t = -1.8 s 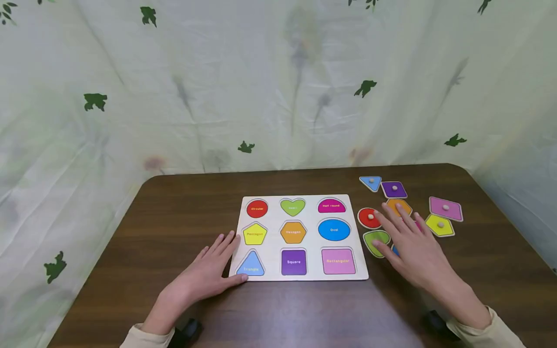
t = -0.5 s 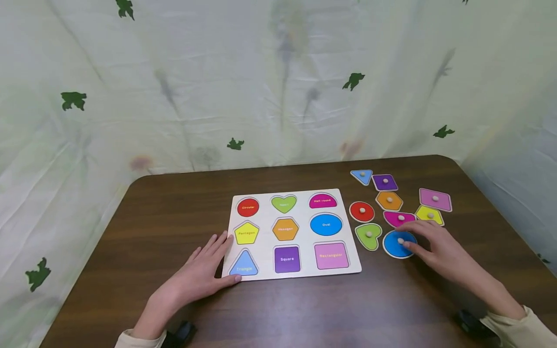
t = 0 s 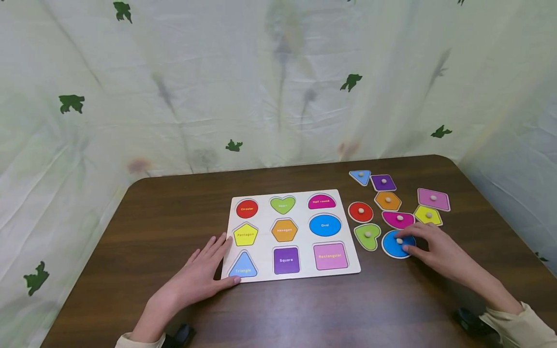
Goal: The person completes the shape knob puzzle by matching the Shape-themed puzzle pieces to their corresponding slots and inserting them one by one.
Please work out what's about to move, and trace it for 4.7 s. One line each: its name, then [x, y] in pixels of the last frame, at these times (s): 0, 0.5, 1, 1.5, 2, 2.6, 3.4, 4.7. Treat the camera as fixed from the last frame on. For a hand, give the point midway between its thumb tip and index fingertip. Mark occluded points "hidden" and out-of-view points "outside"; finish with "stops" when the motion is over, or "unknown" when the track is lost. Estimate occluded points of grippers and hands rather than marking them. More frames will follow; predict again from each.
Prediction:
blue oval puzzle piece: [399, 244] [398, 244] [395, 244] [386, 242] [376, 240] [359, 239] [336, 227] [324, 225]
right hand: [392, 243] [391, 243] [388, 242] [378, 240] [369, 238] [352, 237] [330, 225] [317, 225]

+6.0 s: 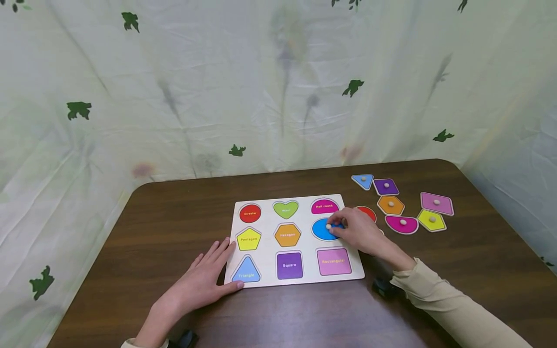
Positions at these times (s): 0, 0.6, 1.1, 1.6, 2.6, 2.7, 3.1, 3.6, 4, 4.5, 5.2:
green heart puzzle piece: [368, 242] [368, 242] [368, 242] [370, 241] [367, 239] [367, 239] [367, 233] [362, 226] [353, 222] [337, 217] [316, 206]
right hand: [320, 230] [337, 223] [357, 231] [363, 241] [359, 238] [359, 237] [360, 231] [355, 224] [347, 219] [332, 214] [310, 204]

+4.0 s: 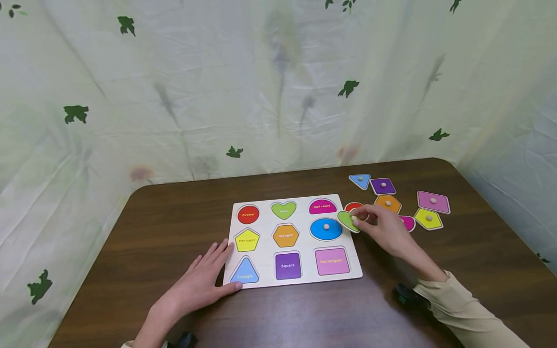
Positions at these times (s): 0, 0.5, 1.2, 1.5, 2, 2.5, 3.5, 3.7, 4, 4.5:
green heart puzzle piece: [350, 221] [334, 216] [313, 206] [304, 206] [291, 207] [282, 208] stops
right hand: [345, 219] [329, 214] [307, 204] [299, 203] [285, 204] [277, 206] [275, 208] [275, 208] [274, 209] [279, 205]

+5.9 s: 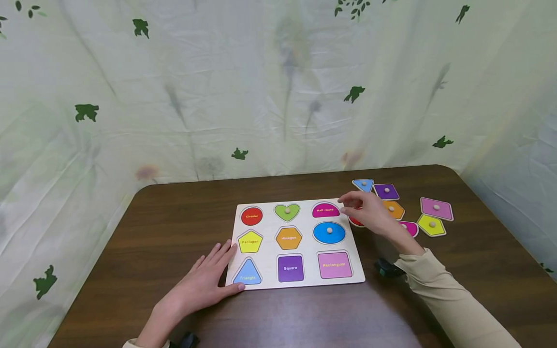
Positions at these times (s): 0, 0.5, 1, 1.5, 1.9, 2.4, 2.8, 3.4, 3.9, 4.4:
red circle puzzle piece: [357, 220] [360, 217] [359, 216] [358, 215] [353, 210] [342, 205] [332, 205] [309, 207] [291, 207] [272, 207]
right hand: [333, 206] [348, 211] [350, 215] [350, 214] [345, 210] [335, 205] [325, 204] [301, 206] [283, 207] [265, 207]

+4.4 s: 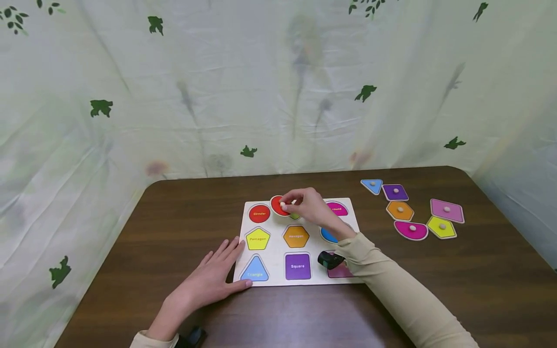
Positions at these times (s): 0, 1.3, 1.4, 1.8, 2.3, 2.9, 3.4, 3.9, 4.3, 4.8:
red circle puzzle piece: [281, 205] [259, 213] stops
right hand: [273, 205] [250, 210] [250, 211] [249, 212] [252, 205] [271, 200] [294, 204] [323, 209] [344, 216] [379, 219]

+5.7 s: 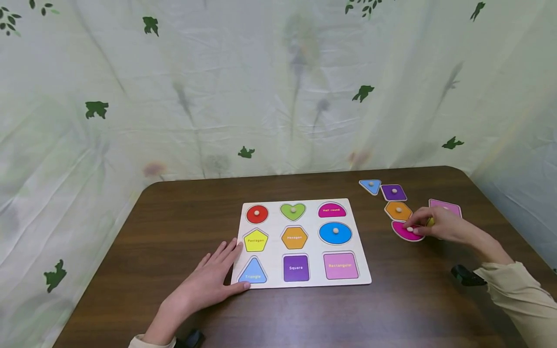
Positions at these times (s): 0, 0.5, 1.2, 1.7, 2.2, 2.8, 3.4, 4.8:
magenta half-round puzzle piece: [407, 231] [399, 235] [393, 228] [380, 220] [366, 214] [349, 207] [336, 204] [331, 210]
right hand: [400, 231] [389, 234] [384, 228] [373, 220] [358, 214] [342, 208] [330, 204] [329, 206]

